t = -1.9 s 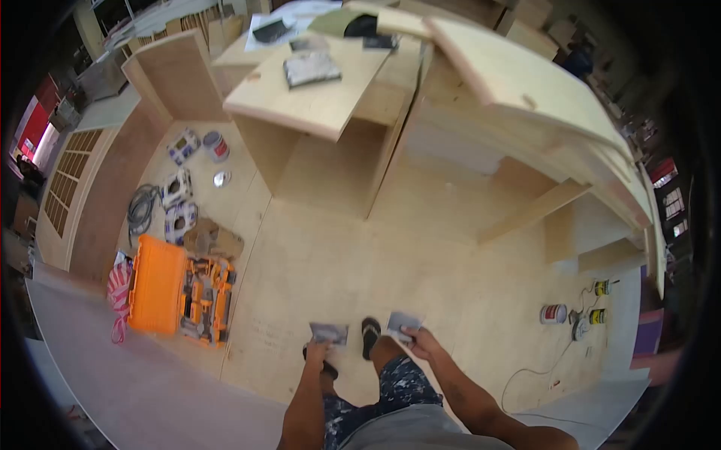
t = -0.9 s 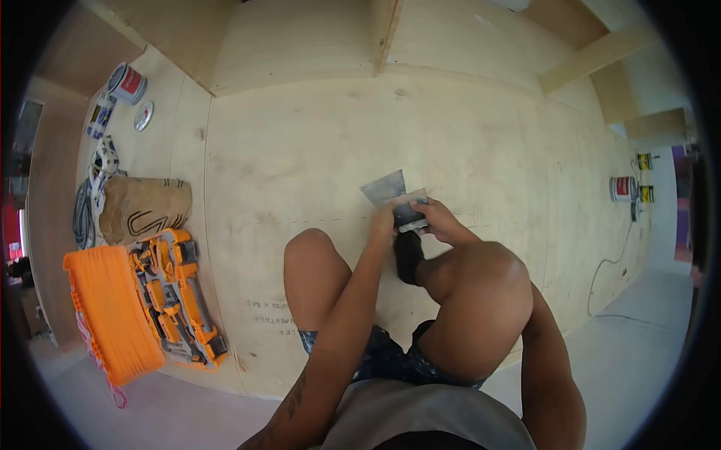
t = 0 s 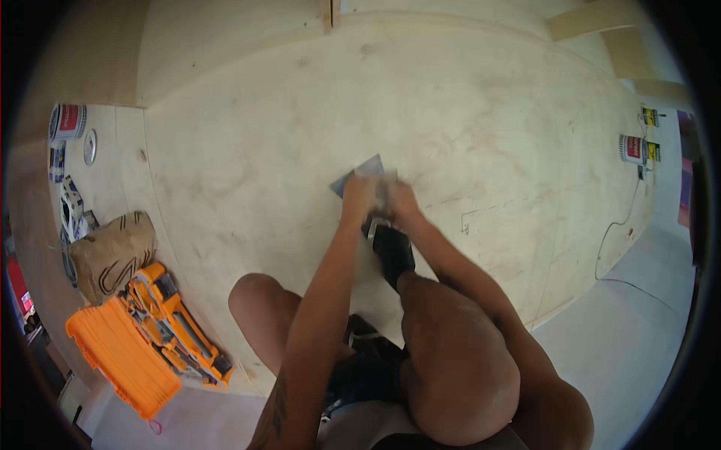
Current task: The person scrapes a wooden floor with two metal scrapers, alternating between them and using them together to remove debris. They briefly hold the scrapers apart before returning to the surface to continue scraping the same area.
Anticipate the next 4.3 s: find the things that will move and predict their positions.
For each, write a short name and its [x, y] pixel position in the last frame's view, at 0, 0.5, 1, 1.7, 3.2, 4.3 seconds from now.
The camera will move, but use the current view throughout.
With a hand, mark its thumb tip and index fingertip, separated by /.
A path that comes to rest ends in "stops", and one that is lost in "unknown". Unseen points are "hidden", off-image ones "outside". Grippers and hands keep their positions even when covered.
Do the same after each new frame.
dark metal scraper with pale edge: [382, 191] [382, 175] [392, 207] [380, 185] [369, 181] [421, 180]
left hand: [369, 174]/[369, 175] [371, 167]/[369, 169] [382, 192]/[382, 190] [370, 175]/[373, 178] [360, 179]/[363, 185] [343, 182]/[355, 165]
right hand: [388, 180]/[381, 186] [385, 167]/[379, 171] [392, 184]/[388, 193] [384, 176]/[380, 183] [373, 172]/[368, 182] [428, 169]/[422, 174]

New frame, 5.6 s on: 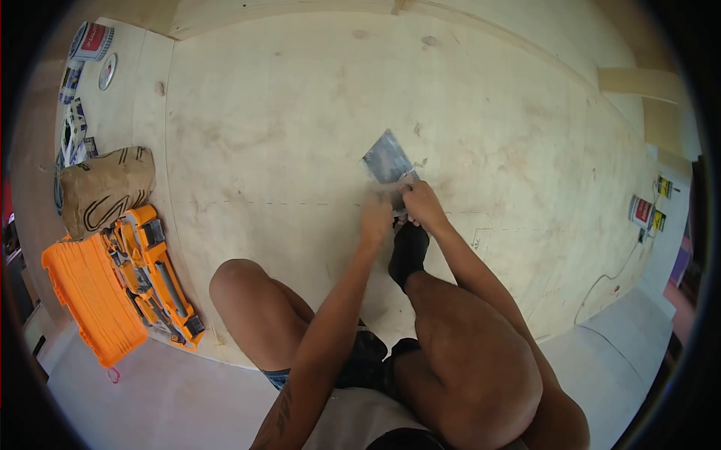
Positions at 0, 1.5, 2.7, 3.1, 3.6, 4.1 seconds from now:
dark metal scraper with pale edge: [398, 195] [391, 182] [386, 194] [385, 200] [379, 194] [376, 189]
left hand: [386, 190]/[384, 195] [386, 207]/[377, 192] [362, 182]/[365, 176] [371, 186]/[368, 192] [364, 183]/[359, 185] [362, 180]/[361, 185]
right hand: [406, 186]/[405, 196] [407, 170]/[401, 175] [402, 185]/[394, 190] [394, 189]/[386, 195] [389, 172]/[382, 176] [384, 177]/[377, 182]

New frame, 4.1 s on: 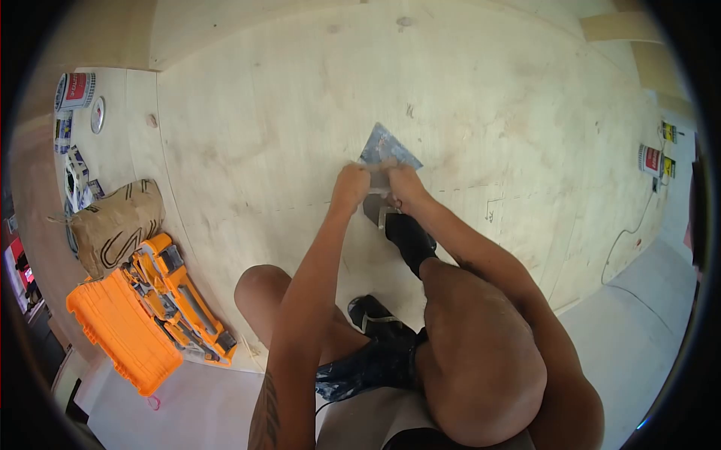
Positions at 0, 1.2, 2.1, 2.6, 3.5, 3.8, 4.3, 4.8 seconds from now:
dark metal scraper with pale edge: [380, 179] [370, 169] [393, 180] [389, 157] [385, 151] [381, 145] [380, 167] [395, 168]
left hand: [365, 172]/[365, 178] [356, 160]/[359, 166] [379, 165]/[375, 172] [376, 161]/[371, 163] [369, 153]/[372, 163] [368, 146]/[363, 157] [364, 147]/[362, 161] [380, 156]/[379, 163]
right hand: [385, 165]/[379, 171] [380, 155]/[373, 162] [399, 166]/[394, 171] [392, 153]/[387, 154] [391, 143]/[382, 150] [388, 137]/[381, 144] [387, 142]/[374, 148] [404, 156]/[395, 160]

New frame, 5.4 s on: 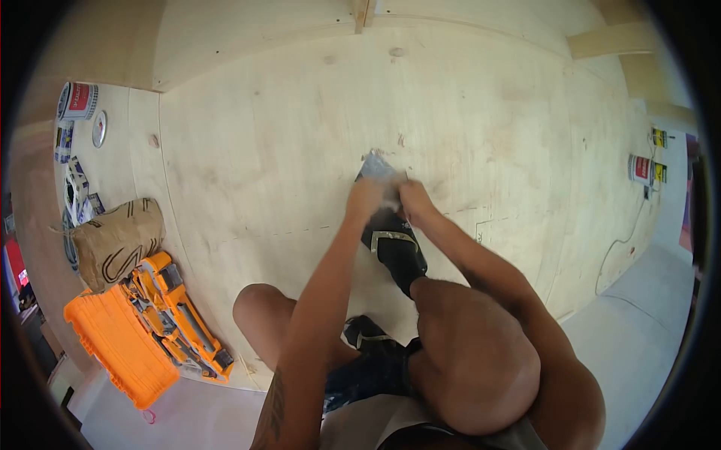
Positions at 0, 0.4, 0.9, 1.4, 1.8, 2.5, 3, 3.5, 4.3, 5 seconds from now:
flat grey metal scraper blade: [377, 172] [377, 172] [377, 172] [377, 172] [377, 172] [377, 172] [377, 172] [377, 172] [398, 185] [303, 178]
dark metal scraper with pale edge: [391, 192] [397, 187] [393, 169] [390, 165] [377, 166] [378, 175] [388, 208] [376, 181] [450, 212] [401, 173]
left hand: [376, 182]/[372, 184] [384, 180]/[380, 182] [382, 170]/[377, 175] [374, 166]/[376, 173] [361, 163]/[361, 171] [367, 160]/[362, 174] [375, 191]/[374, 193] [364, 172]/[364, 183] [364, 189]/[389, 172] [300, 193]/[297, 184]
right hand: [393, 180]/[390, 186] [402, 174]/[398, 184] [397, 165]/[396, 176] [393, 154]/[390, 165] [383, 158]/[376, 162] [384, 154]/[379, 165] [396, 187]/[389, 194] [386, 169]/[378, 173] [463, 210]/[457, 214] [411, 159]/[415, 174]

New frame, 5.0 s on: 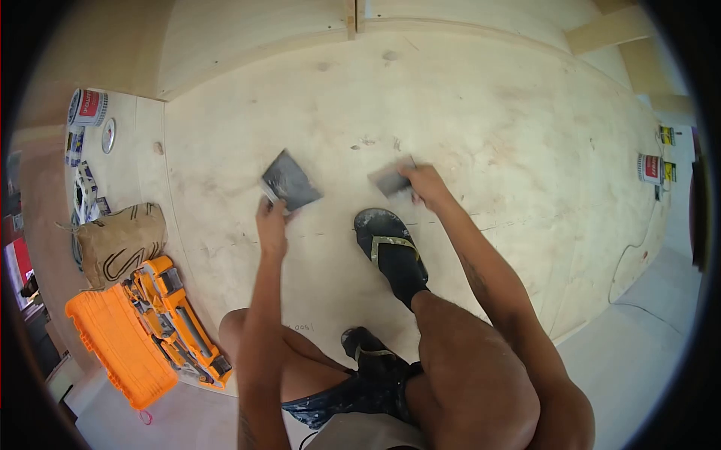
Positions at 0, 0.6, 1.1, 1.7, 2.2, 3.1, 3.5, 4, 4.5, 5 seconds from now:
flat grey metal scraper blade: [291, 182] [348, 181] [348, 181] [348, 181] [348, 181] [348, 181] [348, 181] [345, 181] [341, 176] [341, 176]
dark metal scraper with pale edge: [393, 178] [390, 188] [357, 209] [350, 201] [335, 173] [329, 188] [323, 167] [397, 174] [367, 195] [354, 180]
left hand: [290, 198]/[287, 189] [332, 206]/[342, 213] [351, 201]/[355, 212] [340, 188]/[345, 197] [329, 178]/[336, 181] [316, 183]/[324, 190] [318, 161]/[323, 173] [335, 195]/[332, 169] [340, 198]/[340, 196] [342, 176]/[352, 181]
right hand: [404, 163]/[408, 179] [403, 176]/[398, 184] [365, 200]/[361, 208] [356, 184]/[348, 190] [343, 168]/[335, 174] [334, 173]/[325, 180] [333, 159]/[326, 166] [411, 164]/[405, 170] [382, 181]/[373, 189] [360, 167]/[352, 176]

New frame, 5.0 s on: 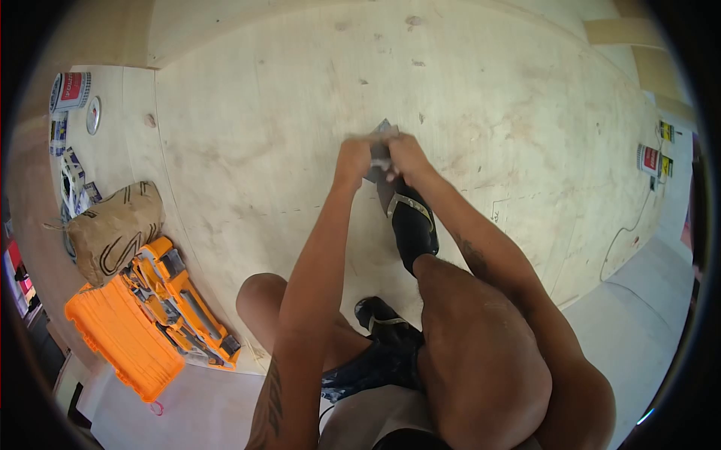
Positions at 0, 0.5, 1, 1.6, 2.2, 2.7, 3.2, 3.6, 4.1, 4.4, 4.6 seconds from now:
flat grey metal scraper blade: [380, 147] [380, 147] [380, 147] [380, 147] [380, 147] [380, 147] [380, 147] [380, 147] [380, 147] [380, 147] [368, 161]
dark metal scraper with pale edge: [380, 150] [377, 164] [378, 147] [387, 127] [390, 130] [399, 150] [382, 170] [370, 156] [363, 174] [355, 130] [316, 144]
left hand: [366, 144]/[376, 150] [363, 146]/[366, 158] [364, 138]/[365, 150] [372, 127]/[371, 138] [378, 127]/[379, 139] [387, 144]/[389, 153] [369, 160]/[376, 159] [358, 157]/[364, 157] [350, 160]/[357, 170] [340, 124]/[346, 131] [308, 136]/[319, 139]
right hand: [388, 137]/[378, 145] [386, 143]/[374, 152] [390, 132]/[378, 140] [397, 120]/[382, 126] [400, 123]/[386, 130] [406, 139]/[400, 145] [389, 150]/[383, 161] [378, 144]/[369, 153] [371, 155]/[364, 163] [370, 116]/[361, 124] [378, 133]/[383, 125]

